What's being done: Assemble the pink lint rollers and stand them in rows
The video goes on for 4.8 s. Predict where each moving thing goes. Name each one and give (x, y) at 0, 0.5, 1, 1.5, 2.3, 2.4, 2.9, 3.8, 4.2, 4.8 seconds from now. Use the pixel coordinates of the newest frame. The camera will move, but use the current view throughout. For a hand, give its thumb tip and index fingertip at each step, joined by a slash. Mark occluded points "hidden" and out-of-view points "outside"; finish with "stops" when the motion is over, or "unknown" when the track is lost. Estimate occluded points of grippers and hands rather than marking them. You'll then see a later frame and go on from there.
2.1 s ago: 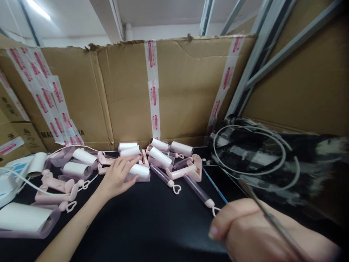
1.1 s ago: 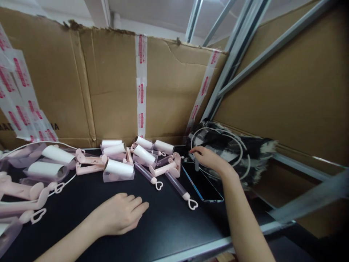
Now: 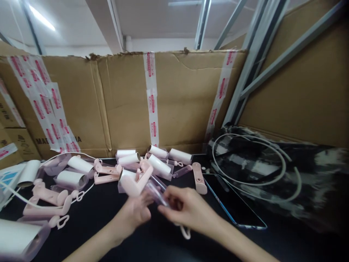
pink roller frame with heart-loop handle: (143, 180) (144, 231) (141, 231) (138, 233) (138, 233) (138, 233) (138, 233) (138, 233) (138, 233) (143, 238)
white lint roll: (128, 179) (129, 182) (149, 173) (119, 168) (113, 176) (112, 175) (111, 165) (120, 174) (131, 184) hidden
left hand: (149, 207)/(154, 180) outside/(153, 202) (132, 233)/(147, 199) (116, 162)/(121, 156) (129, 178)/(123, 168) (129, 179)/(122, 168) (116, 164)/(110, 154) (117, 169)/(114, 163) (130, 184)/(126, 173) (138, 257)/(142, 208)
right hand: (162, 208)/(167, 207) (132, 175)/(132, 167) (152, 158)/(146, 160) (130, 156)/(126, 157) (124, 170)/(117, 161) (122, 173)/(115, 161) (130, 167)/(122, 163) (143, 160)/(132, 160) (151, 174)/(143, 160) unknown

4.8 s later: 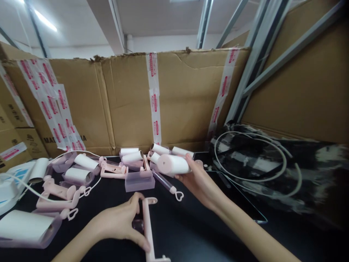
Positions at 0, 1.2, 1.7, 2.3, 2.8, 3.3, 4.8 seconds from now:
pink roller frame with heart-loop handle: (148, 229) (152, 199) (152, 194) (149, 205) (152, 207) (153, 207) (172, 164)
white lint roll: hidden (161, 184) (159, 183) (148, 190) (151, 192) (151, 191) (165, 178)
translucent purple roller cover: (140, 181) (140, 181) (140, 181) (140, 181) (140, 181) (140, 181) (152, 193)
left hand: (144, 245)/(146, 203) (158, 205)/(139, 183) (142, 182)/(132, 173) (141, 178)/(144, 179) (143, 181)/(150, 185) (143, 181)/(151, 185) (148, 206)/(148, 202)

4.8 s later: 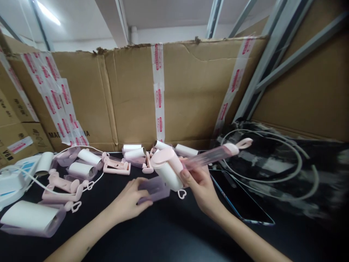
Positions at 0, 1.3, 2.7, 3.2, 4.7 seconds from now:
pink roller frame with heart-loop handle: (176, 162) (156, 196) (116, 142) (129, 146) (128, 146)
white lint roll: (168, 175) (156, 208) (118, 151) (129, 152) (128, 151)
translucent purple roller cover: (154, 190) (157, 215) (117, 155) hidden (129, 154)
purple handle with heart loop: hidden hidden hidden (143, 186) (138, 193)
pink roller frame: (148, 163) (148, 163) (148, 163) (148, 163) (170, 159)
white lint roll: (135, 154) (135, 154) hidden (135, 162) (139, 172)
left hand: (150, 203)/(150, 198) (144, 220)/(149, 188) (111, 155)/(110, 142) (125, 147)/(124, 145) (142, 188)/(148, 179)
right hand: (182, 169)/(175, 160) (155, 197)/(154, 195) unknown

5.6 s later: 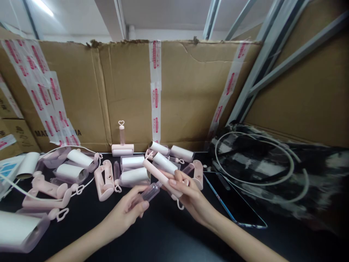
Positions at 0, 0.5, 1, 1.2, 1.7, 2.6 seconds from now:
purple handle with heart loop: (147, 195) (146, 199) (145, 208) (148, 215) (137, 234) (136, 239)
pink roller frame: (162, 178) (162, 182) (160, 188) (160, 191) (145, 208) (145, 208)
white lint roll: (134, 176) (134, 176) (134, 176) (134, 176) (136, 176) (116, 166)
left hand: (148, 200)/(151, 191) (146, 198)/(154, 189) (151, 205)/(155, 198) (154, 219)/(155, 215) (132, 185)/(133, 174) (126, 173)/(124, 165)
right hand: (170, 181)/(184, 188) (170, 187)/(161, 177) (164, 191)/(156, 181) (166, 198)/(157, 181) (151, 204)/(152, 205) (134, 180)/(128, 178)

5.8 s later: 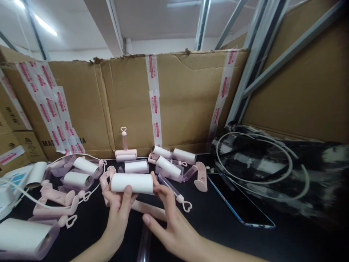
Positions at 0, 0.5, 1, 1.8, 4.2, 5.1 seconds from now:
purple handle with heart loop: (145, 244) (145, 244) (140, 248) (148, 242) (156, 250) (158, 251)
pink roller frame: (149, 210) (149, 210) (161, 223) (159, 209) (156, 221) (153, 219)
white lint roll: (132, 183) (152, 190) (166, 180) (164, 192) (152, 204) (149, 203)
left hand: (128, 185)/(116, 180) (138, 191)/(137, 175) (151, 215)/(144, 190) (153, 203)/(146, 178) (145, 193)/(152, 198) (143, 195)/(141, 195)
right hand: (148, 215)/(152, 188) (157, 196)/(150, 181) (173, 174)/(164, 174) (166, 188)/(158, 185) (164, 193)/(171, 203) (179, 173)/(168, 182)

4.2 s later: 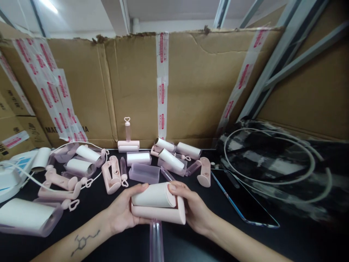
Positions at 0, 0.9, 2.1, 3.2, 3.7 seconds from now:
purple handle with heart loop: (156, 241) (159, 242) (187, 172) (174, 187) (163, 124)
pink roller frame: (158, 213) (154, 210) (161, 194) (165, 204) (144, 131)
white lint roll: (154, 196) (151, 194) (165, 206) (168, 220) (141, 137)
translucent purple roller cover: (145, 173) (145, 173) (169, 218) (170, 228) (140, 141)
left hand: (147, 184)/(154, 189) (146, 186)/(143, 186) (160, 219)/(147, 186) (155, 226)/(148, 174) (144, 163)/(141, 152)
right hand: (168, 186)/(174, 196) (185, 167)/(172, 175) (165, 193)/(161, 189) (168, 206)/(165, 191) (152, 128)/(152, 125)

